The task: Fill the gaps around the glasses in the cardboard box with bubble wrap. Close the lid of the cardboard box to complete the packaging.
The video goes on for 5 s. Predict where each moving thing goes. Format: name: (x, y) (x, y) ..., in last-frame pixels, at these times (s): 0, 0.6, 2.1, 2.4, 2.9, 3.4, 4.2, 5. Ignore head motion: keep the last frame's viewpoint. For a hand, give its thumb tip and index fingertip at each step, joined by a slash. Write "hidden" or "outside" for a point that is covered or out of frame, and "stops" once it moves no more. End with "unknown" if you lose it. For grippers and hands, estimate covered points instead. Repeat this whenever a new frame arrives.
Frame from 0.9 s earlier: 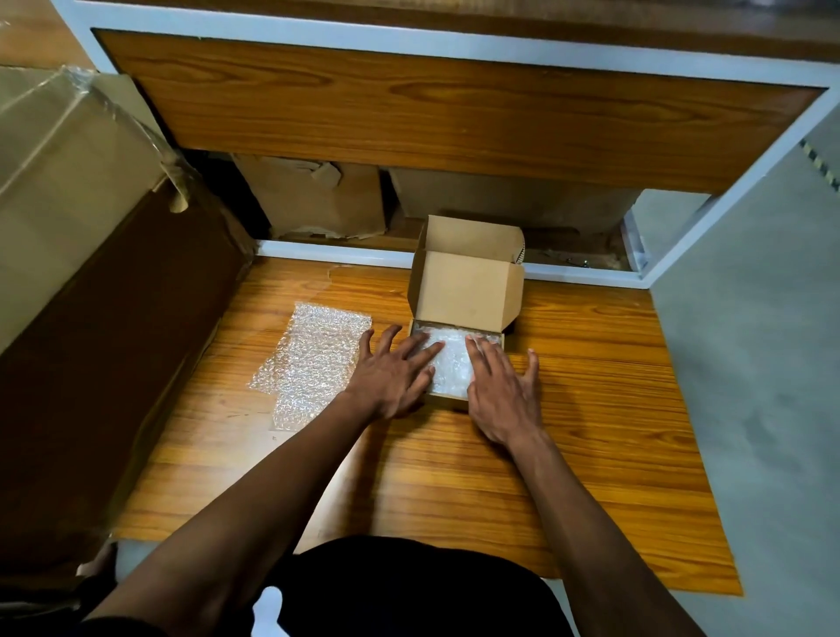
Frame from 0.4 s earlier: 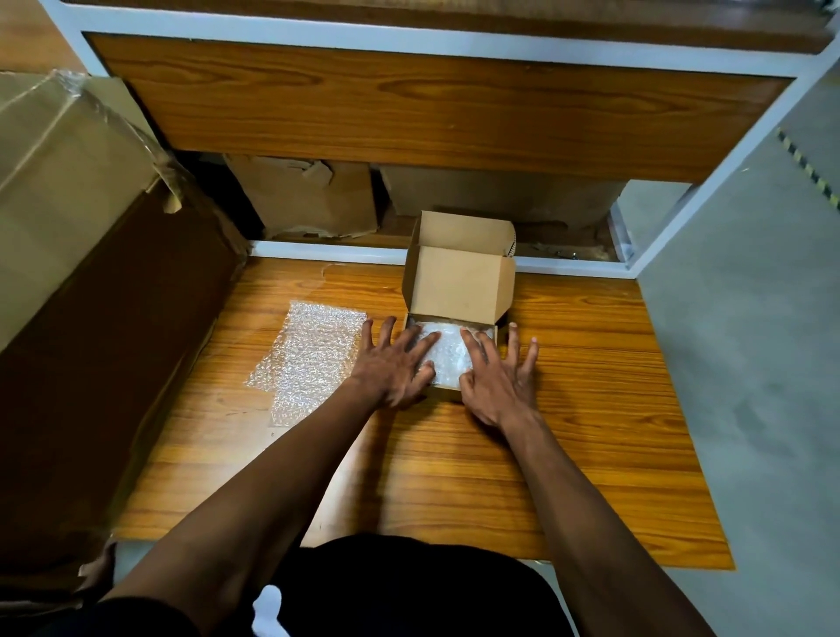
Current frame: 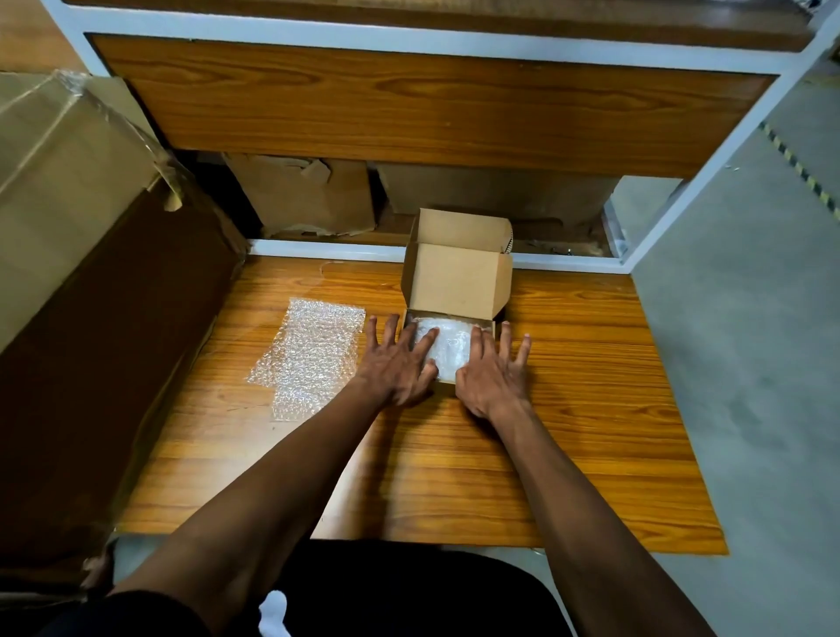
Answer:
small brown cardboard box with hinged lid: (450, 319) (450, 319) (451, 320) (452, 320) (451, 318) (450, 312) (447, 341) (441, 365)
left hand: (436, 359)/(434, 324) (412, 358)/(415, 334) (408, 367)/(413, 345) (407, 368)/(412, 345) (397, 341)/(407, 327) (370, 254)/(385, 267) (358, 277)/(385, 283) (399, 354)/(396, 344)
right hand: (459, 365)/(477, 325) (484, 368)/(490, 338) (493, 378)/(485, 372) (483, 381)/(502, 348) (491, 341)/(518, 311) (517, 259)/(498, 261) (543, 279)/(505, 290) (487, 363)/(494, 347)

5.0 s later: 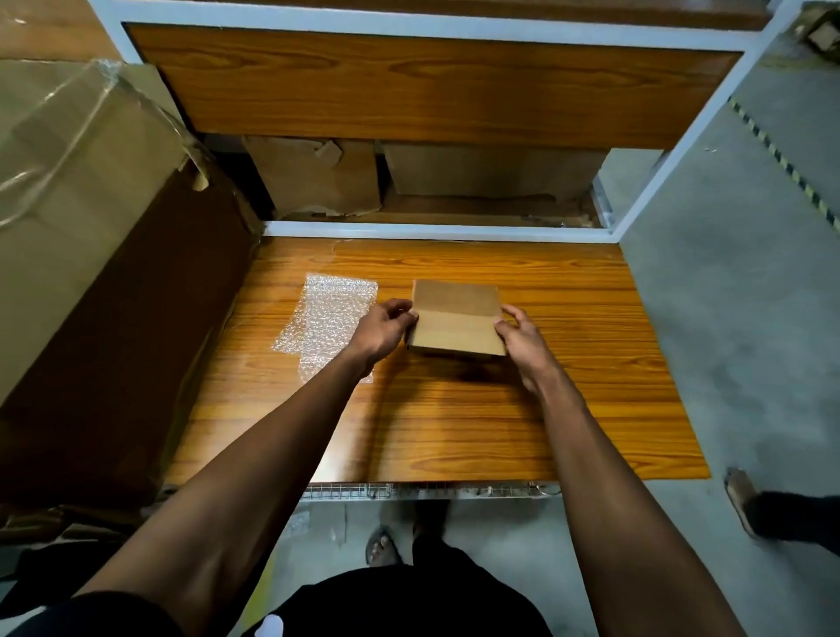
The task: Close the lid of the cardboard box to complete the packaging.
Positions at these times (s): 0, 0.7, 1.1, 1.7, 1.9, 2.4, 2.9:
small brown cardboard box with hinged lid: (455, 322) (455, 327) (454, 328) (453, 323) (451, 318) (444, 297) (440, 276)
left hand: (416, 314)/(412, 307) (409, 332)/(404, 339) (408, 340)/(402, 333) (406, 361)/(404, 315) (408, 369)/(423, 314) (408, 332)/(416, 308) (403, 314)/(411, 290)
right hand: (495, 319)/(500, 306) (496, 335)/(503, 346) (491, 351)/(504, 341) (489, 365)/(502, 323) (490, 357)/(485, 309) (488, 337)/(476, 298) (481, 321)/(467, 285)

